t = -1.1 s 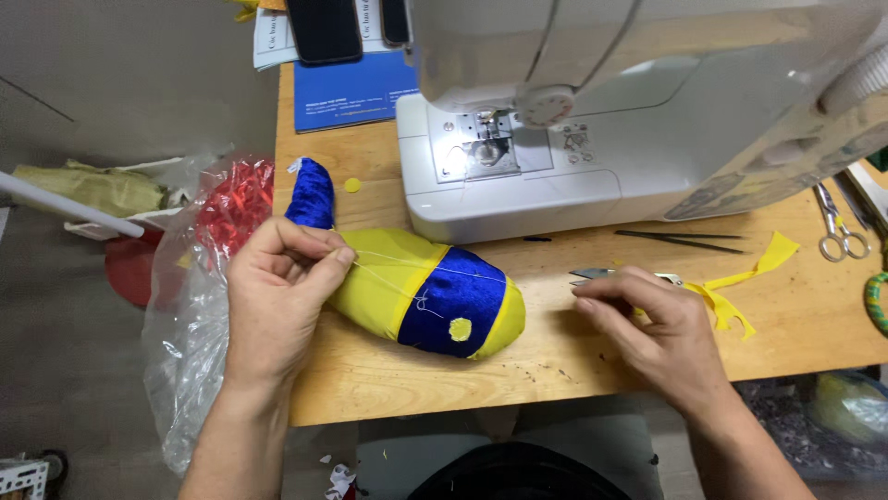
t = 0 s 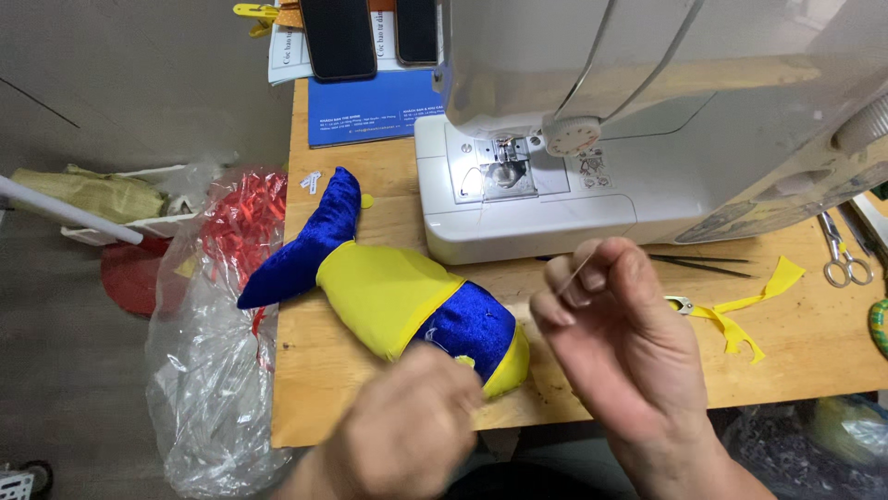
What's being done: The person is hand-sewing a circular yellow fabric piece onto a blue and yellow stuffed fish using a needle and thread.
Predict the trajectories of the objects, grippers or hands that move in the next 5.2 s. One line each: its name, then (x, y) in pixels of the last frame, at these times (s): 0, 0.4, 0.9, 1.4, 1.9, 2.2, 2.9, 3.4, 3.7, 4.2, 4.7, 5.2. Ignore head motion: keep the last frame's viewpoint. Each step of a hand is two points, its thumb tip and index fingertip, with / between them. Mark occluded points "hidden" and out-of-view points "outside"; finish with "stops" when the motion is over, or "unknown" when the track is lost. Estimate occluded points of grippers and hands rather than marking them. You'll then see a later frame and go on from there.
sewing needle with white thread: (562, 287) (509, 384) (453, 348) (443, 341) (446, 331) (464, 339) (453, 315) (446, 323) (443, 314) (450, 308) (546, 319) (539, 380)
left hand: (467, 411)/(456, 414) (495, 438)/(450, 446) (430, 346)/(390, 348) (413, 334)/(374, 336) (413, 323)/(380, 325) (441, 337)/(403, 340) (423, 303)/(389, 306) (410, 311)/(376, 315) (390, 303)/(356, 306) (391, 294)/(365, 302) (501, 393)/(486, 411) (541, 415)/(517, 439)
right hand: (623, 261)/(607, 256) (528, 330)/(517, 320) (533, 397)/(574, 399) (523, 401)/(539, 400) (517, 386)/(549, 385) (508, 357)/(512, 358) (524, 388)/(566, 379) (538, 380)/(574, 353) (556, 368)/(563, 320) (551, 348)/(543, 359) (600, 281)/(584, 267) (531, 320)/(513, 302)

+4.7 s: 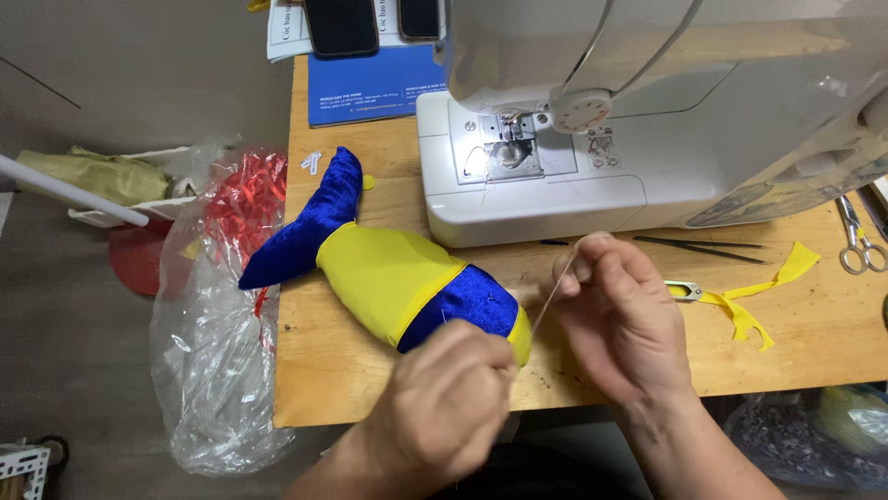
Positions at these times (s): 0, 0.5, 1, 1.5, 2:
sewing needle with white thread: (548, 303) (540, 366) (422, 317) (418, 300) (443, 296)
left hand: (500, 377)/(484, 396) (540, 400)/(516, 424) (389, 326)/(364, 341) (358, 303)/(333, 319) (374, 299)/(351, 312)
right hand: (605, 264)/(588, 250) (532, 305)/(514, 286) (565, 287)/(537, 263) (510, 315)/(494, 289) (550, 314)/(540, 321)

